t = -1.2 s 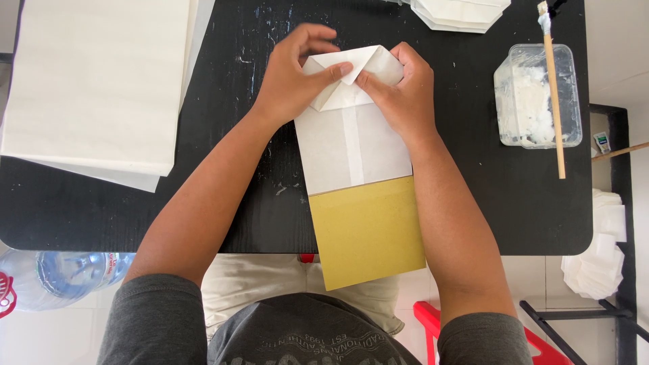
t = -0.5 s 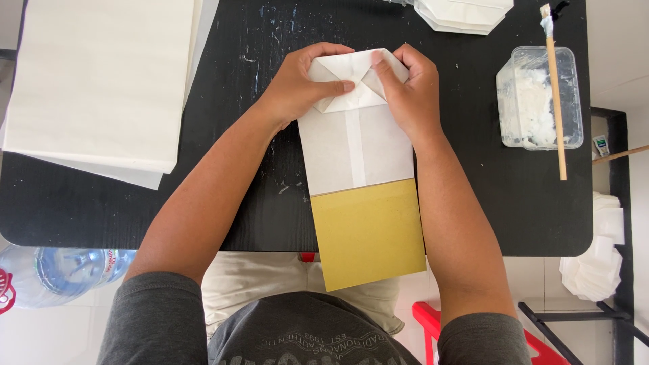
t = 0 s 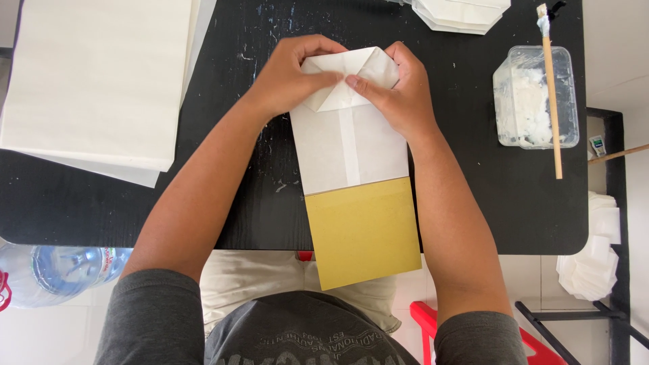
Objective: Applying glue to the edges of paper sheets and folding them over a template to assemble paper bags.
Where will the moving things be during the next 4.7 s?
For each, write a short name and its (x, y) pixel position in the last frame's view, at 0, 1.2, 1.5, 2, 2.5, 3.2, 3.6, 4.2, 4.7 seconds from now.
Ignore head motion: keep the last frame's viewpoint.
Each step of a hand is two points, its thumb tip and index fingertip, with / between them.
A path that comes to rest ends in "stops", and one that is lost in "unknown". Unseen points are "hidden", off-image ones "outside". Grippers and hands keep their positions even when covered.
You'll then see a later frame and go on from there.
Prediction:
white paper bag on yellow template: (354, 167) (347, 179) (347, 179) (354, 164) (346, 167) (346, 173) (352, 173) (350, 175) (343, 155)
left hand: (339, 76)/(347, 60) (352, 87)/(346, 81) (355, 85)/(349, 80) (349, 72)/(336, 70) (340, 81)/(334, 73) (330, 52)/(320, 85) (345, 75)/(339, 76) (350, 83)/(342, 75) (353, 92)/(337, 61)
right hand: (347, 78)/(382, 76) (327, 96)/(356, 85) (330, 94)/(360, 87) (348, 75)/(381, 71) (370, 83)/(371, 73) (344, 84)/(378, 82) (346, 83)/(383, 81) (362, 65)/(387, 83) (388, 46)/(401, 70)

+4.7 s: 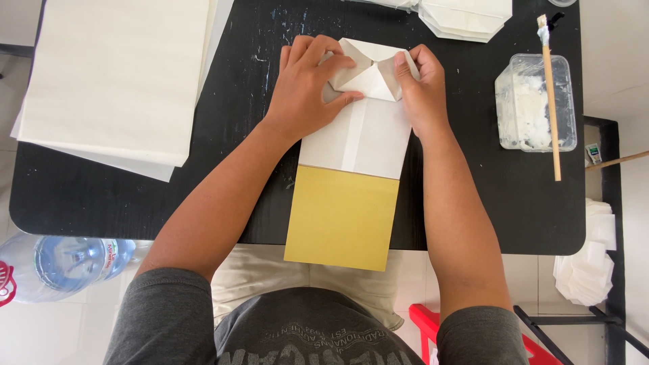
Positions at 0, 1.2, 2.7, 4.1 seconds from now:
white paper bag on yellow template: (352, 155) (340, 157) stops
wooden glue brush: (551, 98) (553, 86) outside outside
left hand: (363, 95)/(349, 65) (333, 88)/(333, 79) stops
right hand: (397, 52)/(409, 75) (540, 138)/(541, 133) outside outside

